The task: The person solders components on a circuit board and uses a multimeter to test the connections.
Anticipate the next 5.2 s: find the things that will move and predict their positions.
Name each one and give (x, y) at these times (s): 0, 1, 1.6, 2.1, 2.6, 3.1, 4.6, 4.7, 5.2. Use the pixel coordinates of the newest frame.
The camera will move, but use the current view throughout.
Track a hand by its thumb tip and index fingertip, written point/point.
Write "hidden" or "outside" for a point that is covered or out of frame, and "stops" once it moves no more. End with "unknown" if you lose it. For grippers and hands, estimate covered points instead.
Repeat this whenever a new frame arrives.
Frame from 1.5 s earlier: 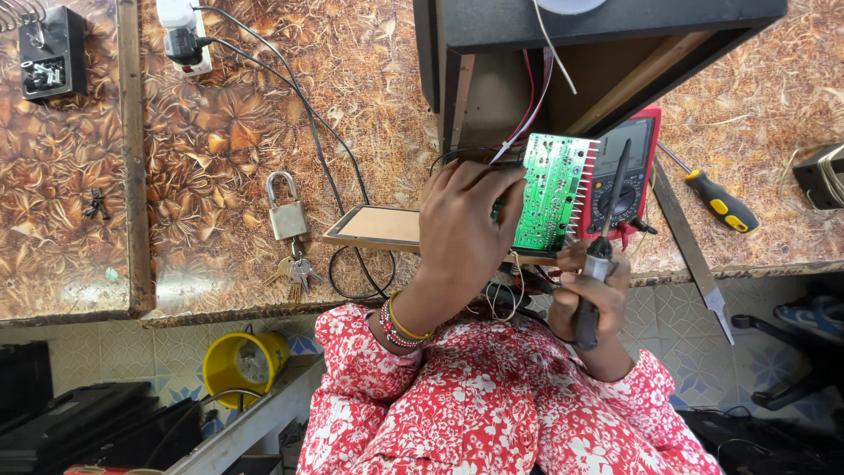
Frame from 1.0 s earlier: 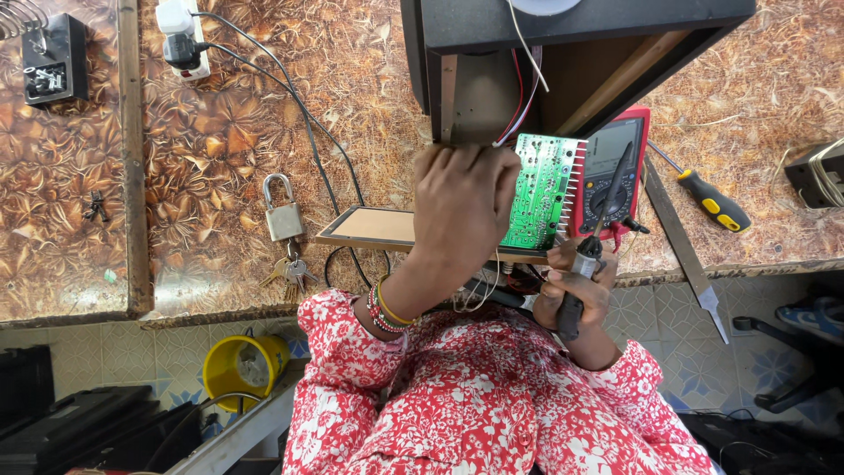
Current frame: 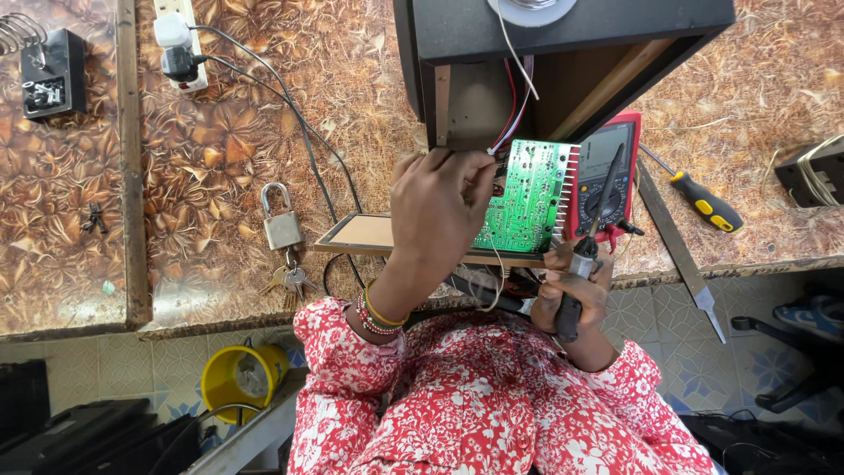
soldering iron with dark handle: (584, 256) (608, 250) (630, 244) (622, 242) (626, 240) (744, 272) (622, 239) stops
left hand: (493, 169)/(490, 165) (510, 192)/(520, 188) (513, 196)/(523, 185) stops
right hand: (545, 270)/(559, 264) (596, 275)/(623, 234) (644, 277)/(641, 231) (638, 258)/(629, 230) (646, 249)/(637, 229) (809, 342)/(770, 274) (650, 247)/(644, 232) stops

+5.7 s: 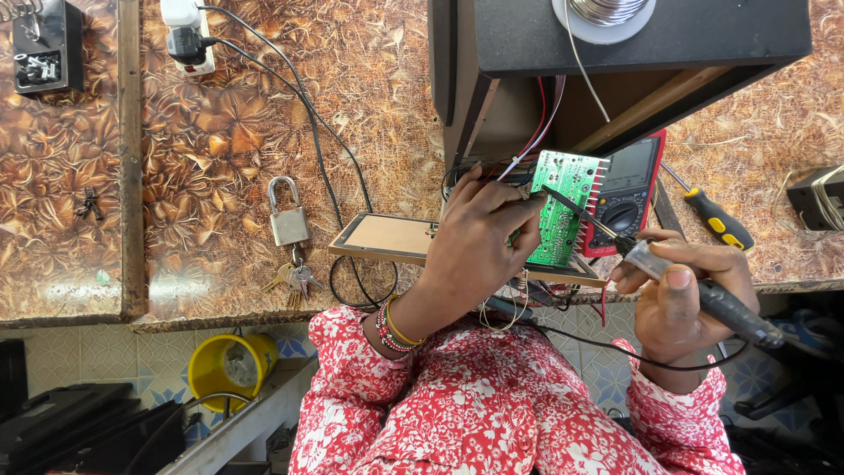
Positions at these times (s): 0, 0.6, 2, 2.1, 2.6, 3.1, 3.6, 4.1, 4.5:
soldering iron with dark handle: (649, 261) (648, 263) (647, 264) (645, 262) (647, 286) (641, 287) (641, 282) (635, 275) (642, 275)
left hand: (537, 211)/(546, 202) (536, 210)/(547, 203) (538, 211)/(548, 202) (538, 210)/(548, 203) (536, 212)/(548, 202) (529, 204)/(539, 190) (538, 196)/(531, 189) (543, 199)/(537, 198) (540, 209)/(549, 205)
right hand: (681, 269)/(670, 254) (682, 271)/(671, 255) (679, 273)/(669, 255) (678, 273)/(668, 255) (685, 313)/(677, 286) (672, 320)/(668, 285) (673, 312)/(664, 278) (658, 303)/(659, 274) (671, 298)/(662, 271)

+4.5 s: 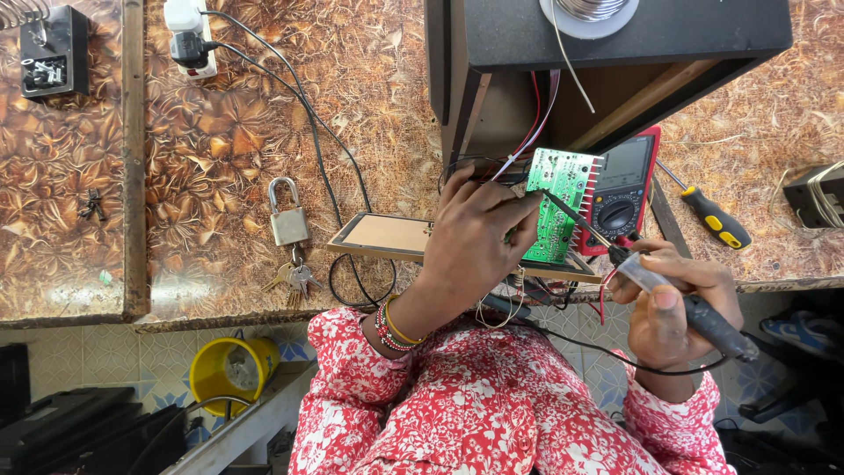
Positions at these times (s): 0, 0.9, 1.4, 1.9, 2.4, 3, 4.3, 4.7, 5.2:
soldering iron with dark handle: (637, 269) (654, 234) (643, 255) (644, 253) (640, 255) stops
left hand: (535, 205)/(544, 201) (534, 206)/(542, 201) (530, 205)/(542, 198) (532, 204)/(541, 198) (524, 202)/(533, 199) (523, 188)/(523, 179) stops
right hand: (665, 290)/(657, 265) (683, 236)/(678, 228) (659, 269)/(660, 246) (670, 261)/(661, 242) (668, 259)/(662, 246) (670, 264)/(658, 245) (667, 268)/(659, 247) stops

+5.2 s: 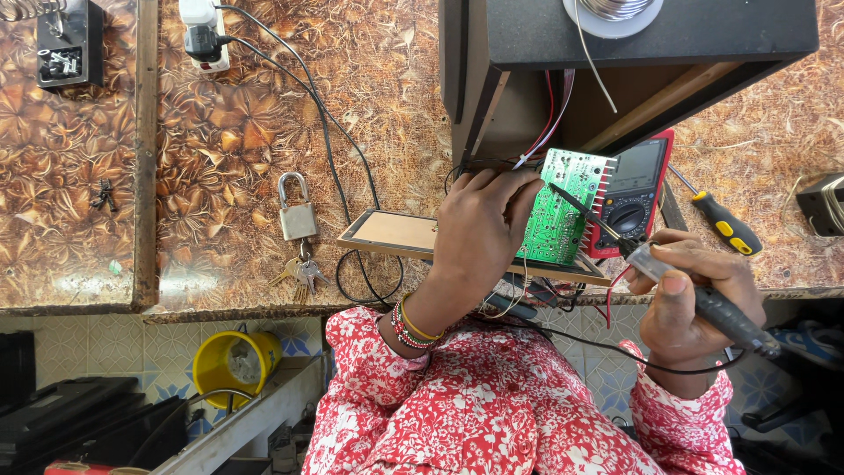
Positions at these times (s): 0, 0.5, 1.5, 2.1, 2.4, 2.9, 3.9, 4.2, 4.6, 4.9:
soldering iron with dark handle: (650, 263) (650, 261) (746, 274) (749, 283) (744, 280) (700, 287) (648, 270) (648, 270) (648, 268) (656, 271)
right hand: (678, 279)/(671, 258) (680, 271)/(672, 255) (810, 353)/(764, 274) (811, 367)/(745, 293) (809, 369)/(735, 292) (760, 334)/(723, 286) (679, 281)/(668, 262) (679, 282)/(671, 265) (679, 283)/(671, 264) (689, 291)/(681, 268)

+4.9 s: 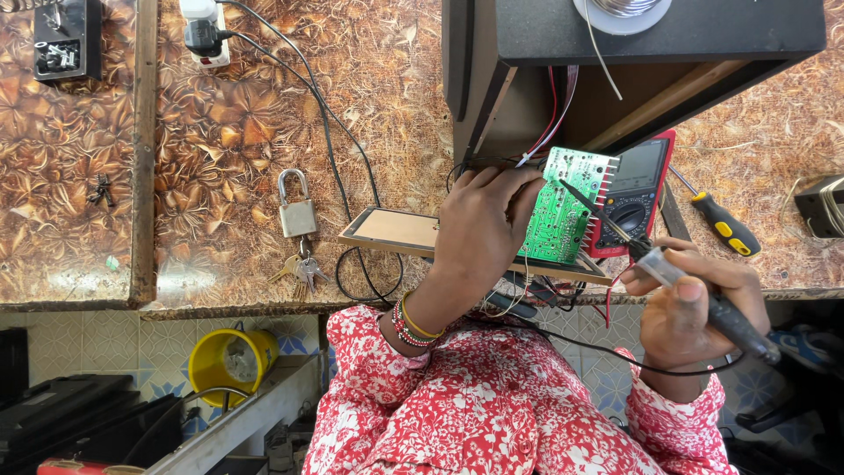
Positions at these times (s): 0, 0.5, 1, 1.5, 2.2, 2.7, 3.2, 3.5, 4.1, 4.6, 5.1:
soldering iron with dark handle: (658, 265) (677, 302) (608, 290) (608, 286) (610, 285) (611, 281) (608, 278) (611, 271) (614, 270) (617, 266) (498, 308)
left hand: (538, 185)/(538, 174) (540, 187)/(538, 176) (541, 185)/(540, 177) (536, 183)/(538, 176) (544, 194)/(539, 186) (547, 190)/(535, 190) (558, 198)/(541, 198) (560, 194)/(546, 195) (488, 229)/(477, 221) (184, 72)/(173, 67) (473, 420)/(476, 339)
right hand: (692, 284)/(683, 262) (702, 332)/(696, 294) (566, 323)/(572, 309) (564, 312)/(568, 305) (566, 304)/(570, 295) (566, 303)/(570, 296) (553, 275)/(563, 287) (551, 272)/(561, 285) (557, 274)/(564, 286) (558, 276)/(577, 287) (490, 355)/(466, 327)

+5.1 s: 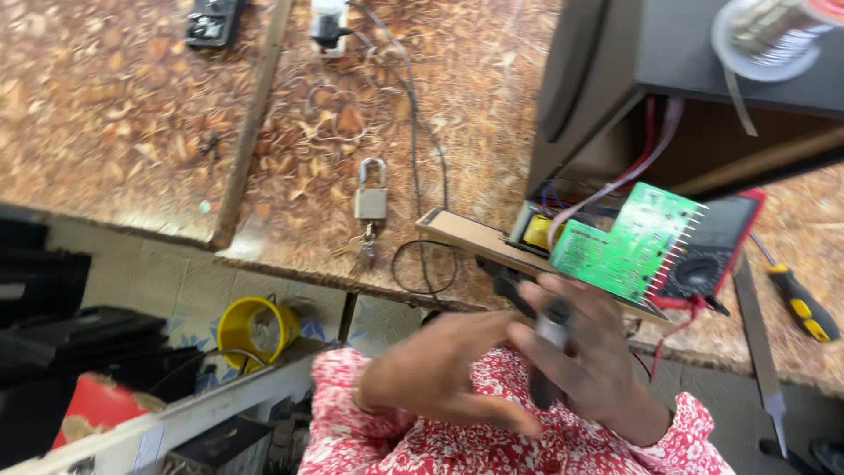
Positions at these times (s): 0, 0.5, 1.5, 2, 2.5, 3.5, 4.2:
soldering iron with dark handle: (553, 325) (177, 76) outside outside outside hidden hidden
left hand: (522, 415)/(534, 344) (148, 103)/(200, 99) outside outside (350, 3)/outside outside (522, 373)/(539, 366)
right hand: (539, 365)/(524, 332) (540, 310)/(532, 280) (555, 302)/(551, 278) (560, 301)/(555, 278) (560, 300)/(553, 274) (685, 349)/(669, 332) (547, 347)/(543, 342)

